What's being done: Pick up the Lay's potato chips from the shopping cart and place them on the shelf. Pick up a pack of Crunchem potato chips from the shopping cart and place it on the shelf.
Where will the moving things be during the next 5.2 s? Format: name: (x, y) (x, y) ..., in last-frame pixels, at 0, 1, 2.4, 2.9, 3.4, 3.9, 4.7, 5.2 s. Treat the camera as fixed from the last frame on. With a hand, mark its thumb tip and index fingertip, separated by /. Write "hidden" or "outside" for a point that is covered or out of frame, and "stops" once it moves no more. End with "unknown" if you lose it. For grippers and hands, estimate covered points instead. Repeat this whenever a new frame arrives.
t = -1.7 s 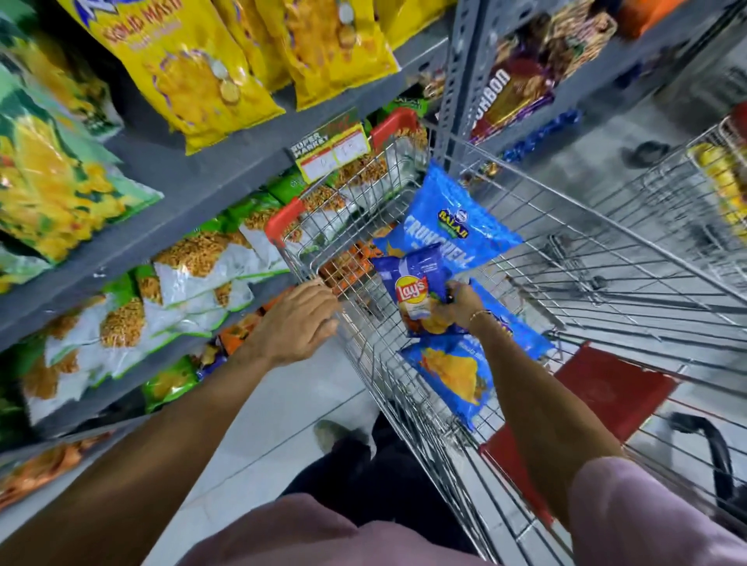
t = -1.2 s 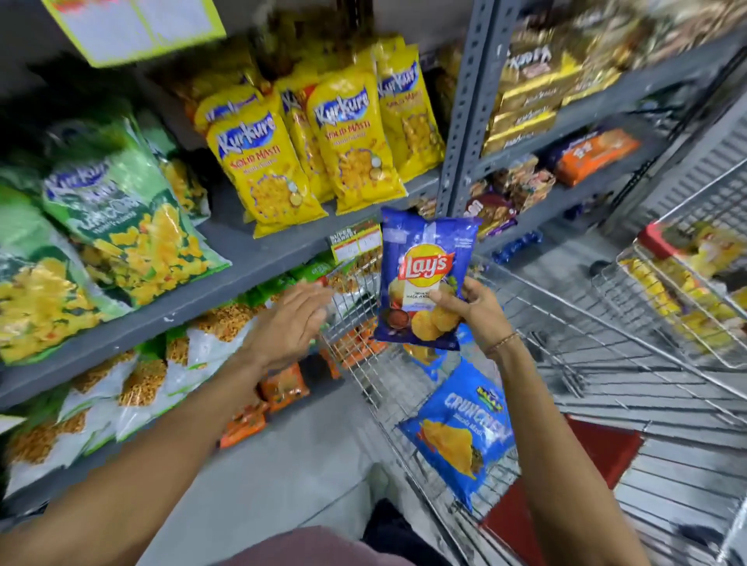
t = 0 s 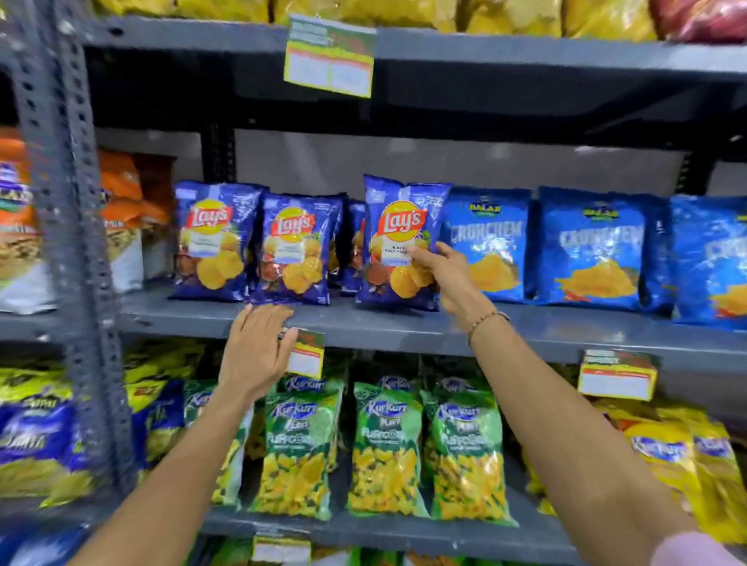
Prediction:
dark blue Lay's chips bag: (400, 244) (387, 251) stops
blue Balaji Crunchem chips bag: hidden hidden outside outside outside outside (551, 241) (517, 254)
left hand: (296, 324)/(289, 315) (324, 295)/(331, 298) outside outside outside outside (533, 232)/(512, 228) (505, 258)/(464, 249)
right hand: (408, 249)/(418, 243) (435, 275)/(438, 268) outside outside outside outside (582, 240)/(584, 245) (546, 255)/(554, 254)

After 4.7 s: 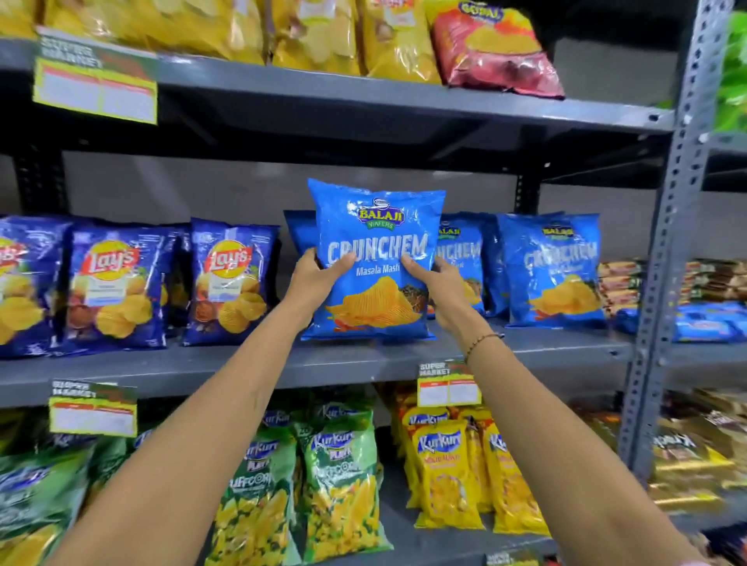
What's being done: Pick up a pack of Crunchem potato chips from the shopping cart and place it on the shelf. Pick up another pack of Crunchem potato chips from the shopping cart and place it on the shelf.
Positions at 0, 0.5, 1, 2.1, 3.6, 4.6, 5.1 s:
blue Balaji Crunchem chips bag: (373, 263) (357, 276) stops
blue Balaji Crunchem chips bag: hidden hidden hidden outside outside (499, 263) (480, 270)
left hand: (356, 255)/(344, 252) (344, 281)/(313, 273) (397, 338)/(396, 339) outside outside (465, 255)/(447, 274) (457, 260)/(432, 266)
right hand: (403, 260)/(411, 264) (385, 274)/(401, 271) (436, 346)/(439, 345) outside outside (538, 256)/(564, 285) (512, 260)/(517, 273)

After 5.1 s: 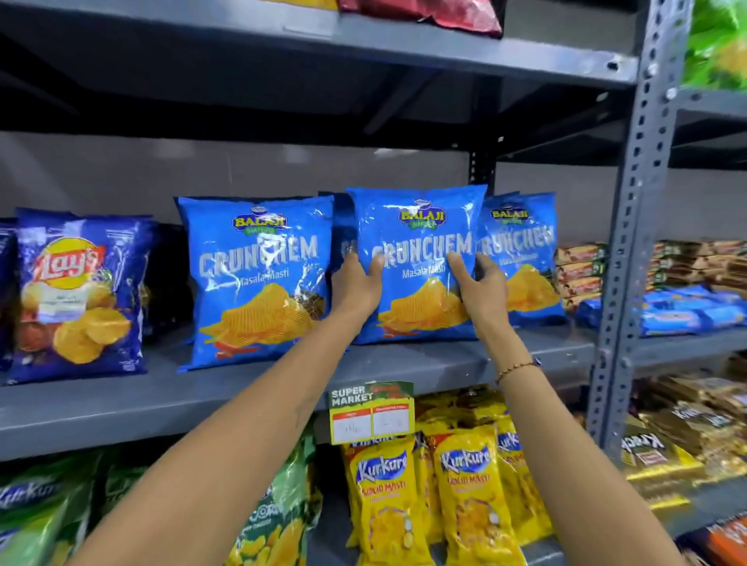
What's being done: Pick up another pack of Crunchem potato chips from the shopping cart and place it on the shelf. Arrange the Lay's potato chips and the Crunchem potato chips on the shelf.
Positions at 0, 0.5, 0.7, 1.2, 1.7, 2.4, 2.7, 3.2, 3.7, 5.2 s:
dark blue Lay's chips bag: (81, 295) (81, 295) (81, 295) (81, 295) (80, 292) (60, 297) stops
blue Balaji Crunchem chips bag: (258, 280) (258, 280) (258, 280) (258, 280) (258, 280) (258, 280) (254, 278) (260, 271) (246, 270) (234, 273)
blue Balaji Crunchem chips bag: (417, 264) (418, 269) (418, 269) (418, 269) (418, 269) (418, 269) (418, 269) (418, 269) (418, 269) (401, 265)
left hand: (383, 253)/(359, 262) (367, 273)/(356, 255) (300, 266)/(302, 262) (44, 330)/outside (20, 359)/outside (1, 339)/outside (162, 319)/(152, 295) (224, 327)/(198, 313) (207, 333)/(184, 316) (385, 316)/(353, 304)
right hand: (452, 251)/(461, 266) (444, 263)/(451, 254) (378, 270)/(376, 261) (102, 335)/(147, 300) (65, 358)/(108, 334) (96, 343)/(133, 312) (276, 290)/(312, 263) (279, 325)/(302, 320) (264, 324)/(300, 300) (434, 312)/(455, 308)

